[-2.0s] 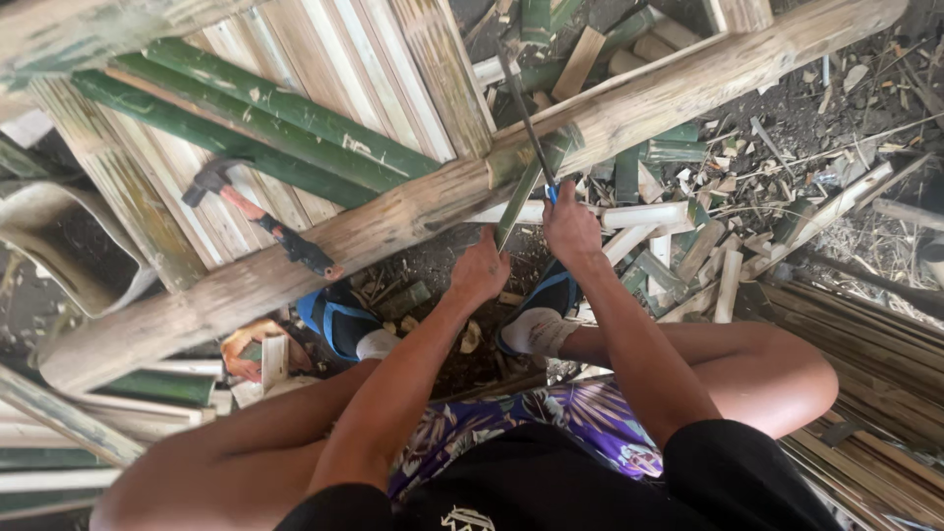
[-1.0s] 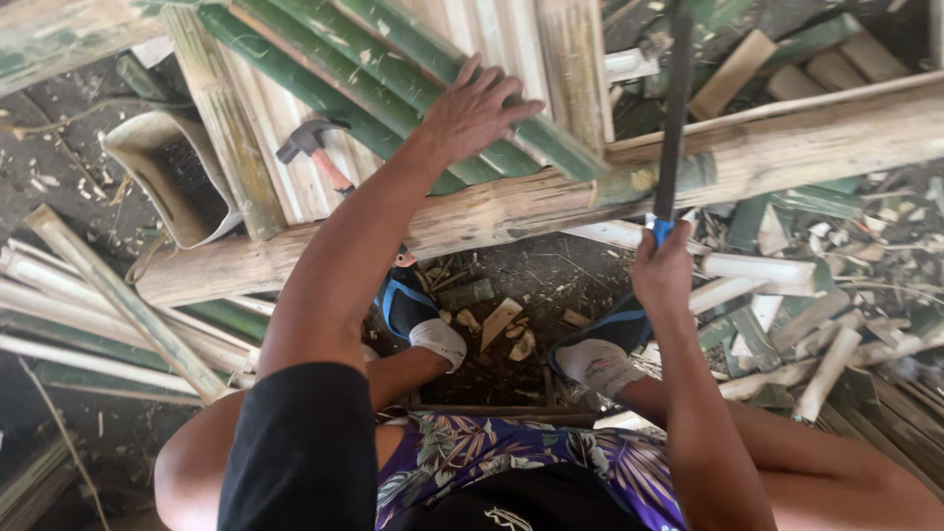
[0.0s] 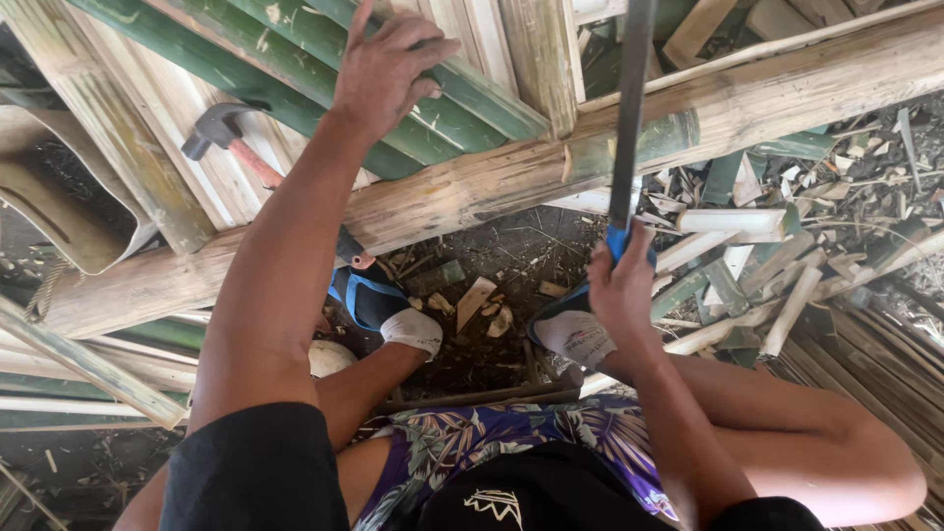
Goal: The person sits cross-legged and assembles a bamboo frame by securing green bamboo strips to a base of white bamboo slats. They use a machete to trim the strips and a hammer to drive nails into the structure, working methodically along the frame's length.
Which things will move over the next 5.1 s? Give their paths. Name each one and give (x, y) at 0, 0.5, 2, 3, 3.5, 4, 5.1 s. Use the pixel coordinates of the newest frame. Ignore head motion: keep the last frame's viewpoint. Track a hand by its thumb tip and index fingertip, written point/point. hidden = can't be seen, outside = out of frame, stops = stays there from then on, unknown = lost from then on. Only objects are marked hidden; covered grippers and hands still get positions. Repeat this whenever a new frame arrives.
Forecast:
machete with blue handle: (630, 125) (572, 196) (562, 215) (595, 242) (676, 152) (603, 110) (664, 103)
green bamboo strip: (420, 56) (427, 64) (415, 57) (423, 66) (406, 168) (418, 213) (430, 219)
left hand: (433, 93)/(456, 48) (443, 103)/(464, 57) (440, 100)/(459, 47) (445, 99)/(455, 61) (555, 165)/(586, 126) (545, 181)/(579, 138) (540, 187)/(572, 144)
right hand: (602, 242)/(624, 218) (578, 295)/(596, 266) (582, 317)/(593, 272) (622, 359)/(641, 307) (693, 300)/(717, 272) (642, 206)/(663, 193) (675, 208)/(698, 196)

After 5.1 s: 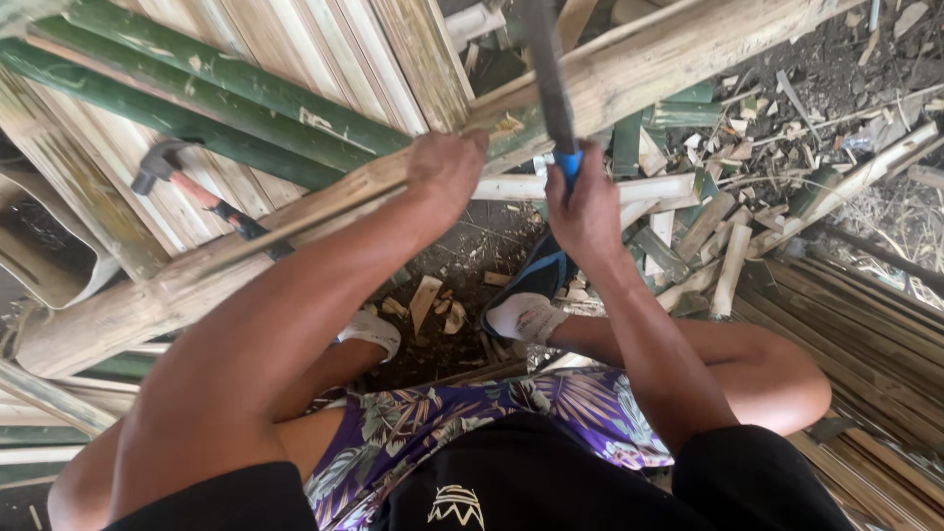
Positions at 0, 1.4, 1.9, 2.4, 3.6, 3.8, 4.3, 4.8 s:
machete with blue handle: (552, 89) (569, 58) stops
claw hammer with orange handle: (212, 204) (212, 204) (212, 204) (260, 211) (494, 179) (499, 179) (496, 122) (544, 135)
green bamboo strip: (339, 212) (296, 74) (289, 68) (320, 62) stops
left hand: (433, 170)/(457, 128) (290, 88)/(255, 29) (255, 54)/(221, 8) outside (43, 256)/(31, 261) (40, 222)/(30, 222) (376, 192)/(372, 192) (424, 206)/(426, 201)
right hand: (555, 173)/(574, 159) (392, 137)/(399, 101) (384, 129)/(388, 93) (246, 244)/(238, 202) (455, 253)/(477, 244) (465, 255)/(484, 240) (440, 225)/(456, 204) (476, 193)/(496, 184)

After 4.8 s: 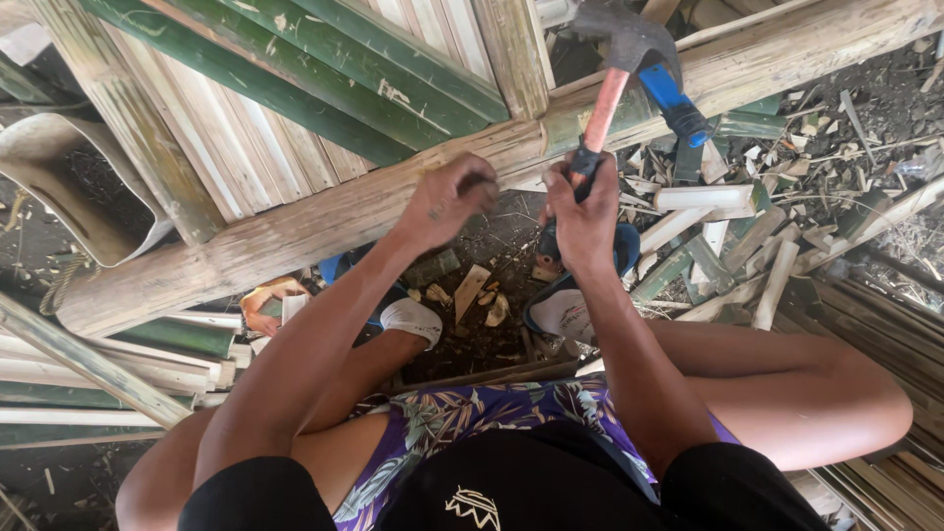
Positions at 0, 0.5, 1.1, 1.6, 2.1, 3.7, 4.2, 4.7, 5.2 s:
claw hammer with orange handle: (597, 130) (562, 150) (538, 140) (530, 155) (514, 128) outside outside outside outside
green bamboo strip: (401, 47) (391, 51) (384, 48) (379, 56) (377, 52) (351, 17) stops
left hand: (489, 187)/(491, 182) (483, 83)/(483, 77) (477, 94)/(478, 83) (449, 112)/(451, 74) (450, 115)/(453, 78) unknown
right hand: (548, 178)/(570, 170) (554, 202)/(573, 181) (534, 188)/(548, 167) (528, 193)/(544, 159) (517, 180)/(530, 163) outside outside outside outside

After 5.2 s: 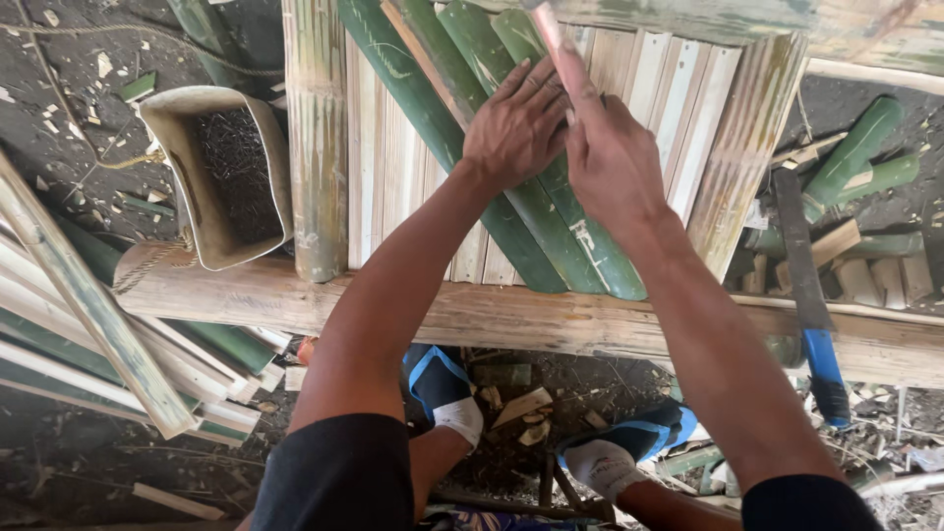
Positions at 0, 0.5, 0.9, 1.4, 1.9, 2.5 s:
claw hammer with orange handle: (556, 44) (567, 76) (530, 57) (534, 206) (532, 239) (532, 239)
pale split bamboo slat: (86, 292) (86, 292) (86, 292) (86, 292) (112, 295) (154, 283)
left hand: (571, 131)/(574, 84) (564, 128)/(571, 78) (565, 142)/(564, 85) (303, 304)/(303, 280) (178, 458)/(138, 448) (185, 420)/(188, 407)
right hand: (573, 120)/(574, 48) (573, 127)/(575, 66) (557, 125)/(550, 65) (548, 243)/(557, 210) (532, 313)/(530, 293) (528, 313)/(527, 300)

